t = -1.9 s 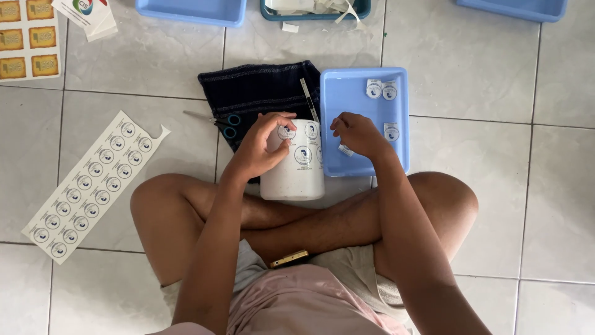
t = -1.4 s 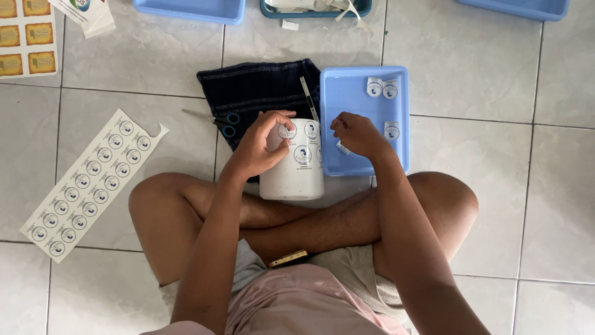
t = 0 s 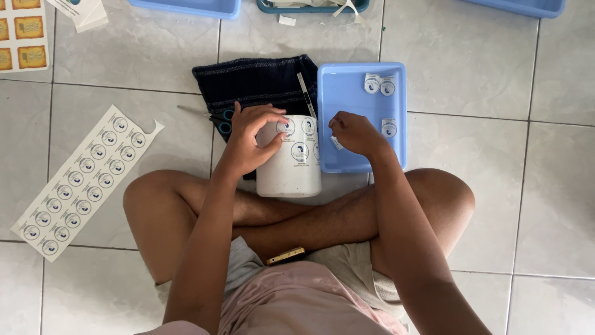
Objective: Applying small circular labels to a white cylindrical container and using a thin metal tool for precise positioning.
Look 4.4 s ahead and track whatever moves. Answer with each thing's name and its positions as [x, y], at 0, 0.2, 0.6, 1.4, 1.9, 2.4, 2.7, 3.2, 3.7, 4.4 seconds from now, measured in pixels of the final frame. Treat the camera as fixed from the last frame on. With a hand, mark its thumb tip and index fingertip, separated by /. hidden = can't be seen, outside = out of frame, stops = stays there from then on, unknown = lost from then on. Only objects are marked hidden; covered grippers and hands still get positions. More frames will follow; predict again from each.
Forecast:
white cylindrical container with round labels: [288, 156] [289, 155] [285, 163] [268, 156] [280, 160] [279, 172] [274, 167] [279, 154] [272, 161] [262, 163]
left hand: [284, 136]/[287, 122] [278, 128]/[278, 110] [253, 118]/[268, 118] [228, 114]/[240, 128] [230, 133]/[245, 116] [252, 191]/[235, 165] [296, 211]/[262, 178] [274, 190]/[266, 170] [263, 210]/[254, 181] [256, 202]/[233, 188]
right hand: [336, 120]/[333, 126] [335, 120]/[335, 126] [337, 115]/[339, 121] [338, 123]/[339, 126] [345, 133]/[345, 136] [359, 133]/[366, 123] [372, 58]/[362, 72] [338, 85]/[342, 80] [359, 109]/[364, 107] [348, 123]/[353, 121]

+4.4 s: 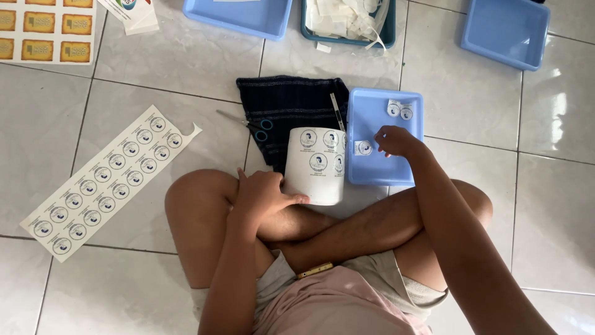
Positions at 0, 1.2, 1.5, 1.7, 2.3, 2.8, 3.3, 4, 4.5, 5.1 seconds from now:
white cylindrical container with round labels: [315, 166] [327, 169] [318, 162] [312, 158] [310, 156] [326, 160] [346, 165] [334, 163] stops
left hand: [309, 201]/[281, 189] [320, 202]/[310, 191] [304, 193]/[291, 186] [293, 191]/[280, 183] [287, 188]/[275, 179] [321, 199]/[307, 189] [321, 177]/[319, 159] [326, 127]/[322, 142] [334, 131]/[323, 141] [331, 139]/[324, 140]
right hand: [378, 139]/[379, 138] [384, 143]/[383, 138] [383, 144]/[382, 139] [384, 146]/[382, 140] [380, 147]/[379, 143] [380, 146]/[378, 142] [374, 120]/[369, 116] [339, 128]/[332, 134] [333, 133]/[326, 136] [332, 136]/[329, 141]

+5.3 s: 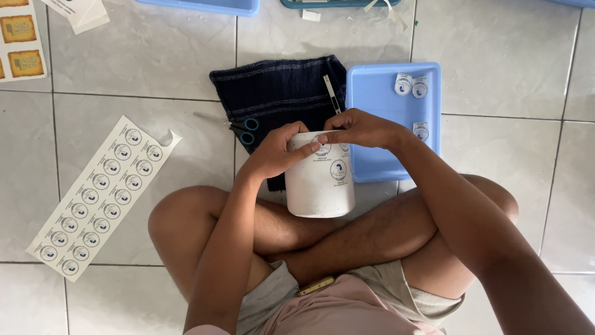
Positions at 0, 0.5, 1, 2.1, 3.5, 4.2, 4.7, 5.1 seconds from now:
white cylindrical container with round labels: [320, 174] [319, 175] [319, 175] [312, 176] [321, 206] [316, 181] stops
left hand: [318, 149]/[311, 147] [316, 151]/[311, 147] [317, 152]/[311, 148] [276, 122]/[292, 146] [320, 212]/[313, 153] [302, 140]/[309, 148] [311, 149]/[312, 153] [313, 153]/[310, 153]
right hand: [320, 139]/[321, 144] [321, 137]/[325, 146] [321, 137]/[326, 147] [384, 94]/[356, 101] [388, 149]/[382, 144] [334, 123]/[328, 133] [329, 125]/[328, 138] [324, 149]/[331, 143]

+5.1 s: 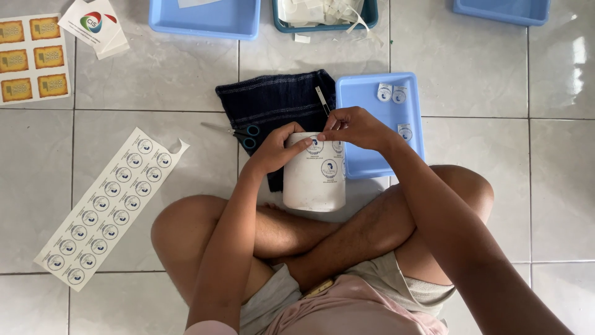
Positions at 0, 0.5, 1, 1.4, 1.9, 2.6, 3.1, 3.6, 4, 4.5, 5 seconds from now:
thin metal craft knife: [324, 106] [324, 106] [324, 106] [324, 106] [324, 106] [324, 106] [324, 107] [354, 90] [366, 115] [354, 95] [345, 95]
left hand: [310, 142]/[308, 143] [310, 141]/[309, 142] [312, 140]/[308, 140] [313, 140]/[307, 141] [312, 138]/[307, 140] [277, 125]/[282, 111] [275, 133]/[294, 117] [288, 133]/[303, 121] [311, 151]/[307, 124] [316, 157]/[311, 125] [316, 152]/[314, 125]
right hand: [320, 139]/[325, 135] [319, 140]/[325, 133] [317, 144]/[326, 136] [315, 150]/[322, 140] [313, 150]/[322, 147] [342, 106]/[341, 103] [320, 106]/[326, 101] [361, 85]/[356, 83] [370, 112]/[370, 107] [359, 91]/[357, 88] [349, 89]/[346, 84]

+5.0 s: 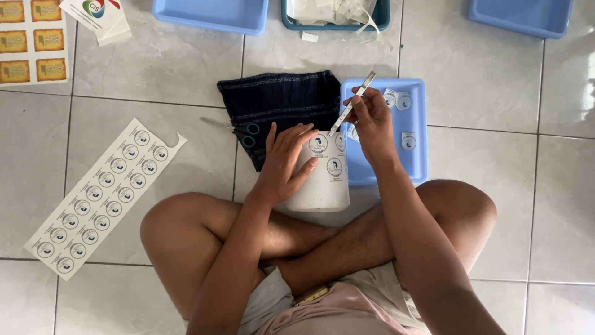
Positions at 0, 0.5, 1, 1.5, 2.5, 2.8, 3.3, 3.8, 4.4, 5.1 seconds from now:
thin metal craft knife: [352, 102] [351, 104] [348, 105] [348, 106] [346, 107] [357, 103] [370, 103] stops
left hand: [319, 160]/[318, 132] [319, 161]/[321, 134] [315, 152]/[320, 132] [315, 151]/[320, 132] [317, 142]/[326, 132] [321, 140]/[323, 137] stops
right hand: [356, 97]/[354, 91] [355, 99]/[351, 93] [351, 99]/[347, 94] [352, 99]/[349, 93] [349, 101]/[344, 95] [364, 96]/[357, 92] [375, 96]/[368, 94] [372, 96]/[364, 95] stops

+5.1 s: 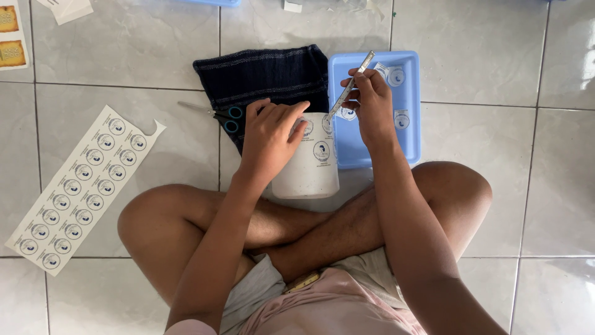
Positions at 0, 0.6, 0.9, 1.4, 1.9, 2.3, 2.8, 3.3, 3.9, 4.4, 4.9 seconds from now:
thin metal craft knife: [351, 84] [359, 89] [361, 97] [369, 102] [370, 98] [365, 96] [368, 94] [368, 95] [365, 92] stops
left hand: [303, 122]/[307, 105] [304, 140]/[304, 136] [305, 143]/[303, 125] [306, 121]/[301, 107] [307, 121]/[307, 118] [313, 155]/[318, 132] [324, 182]/[312, 140] [308, 176]/[311, 140] [295, 162]/[304, 142] stops
right hand: [358, 75]/[349, 76] [370, 80]/[360, 77] [374, 88]/[365, 83] [382, 94]/[373, 87] [383, 91]/[374, 85] [378, 88]/[368, 83] [380, 87]/[372, 82] [381, 87]/[372, 81] [377, 85]/[368, 80] stops

